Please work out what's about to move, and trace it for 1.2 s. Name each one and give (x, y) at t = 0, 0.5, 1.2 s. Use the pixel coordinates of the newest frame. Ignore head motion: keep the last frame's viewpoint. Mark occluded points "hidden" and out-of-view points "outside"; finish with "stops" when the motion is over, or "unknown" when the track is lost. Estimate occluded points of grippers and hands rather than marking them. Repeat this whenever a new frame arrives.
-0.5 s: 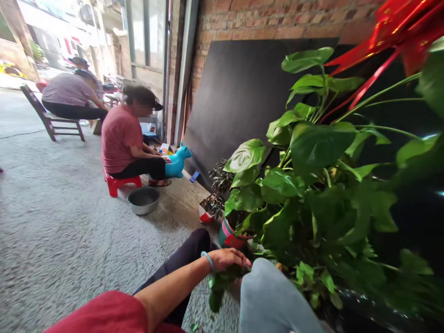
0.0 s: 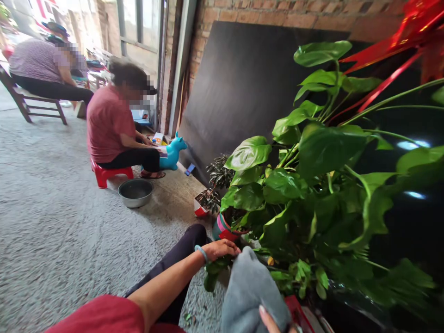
gray cloth: hidden (239, 299) (286, 303)

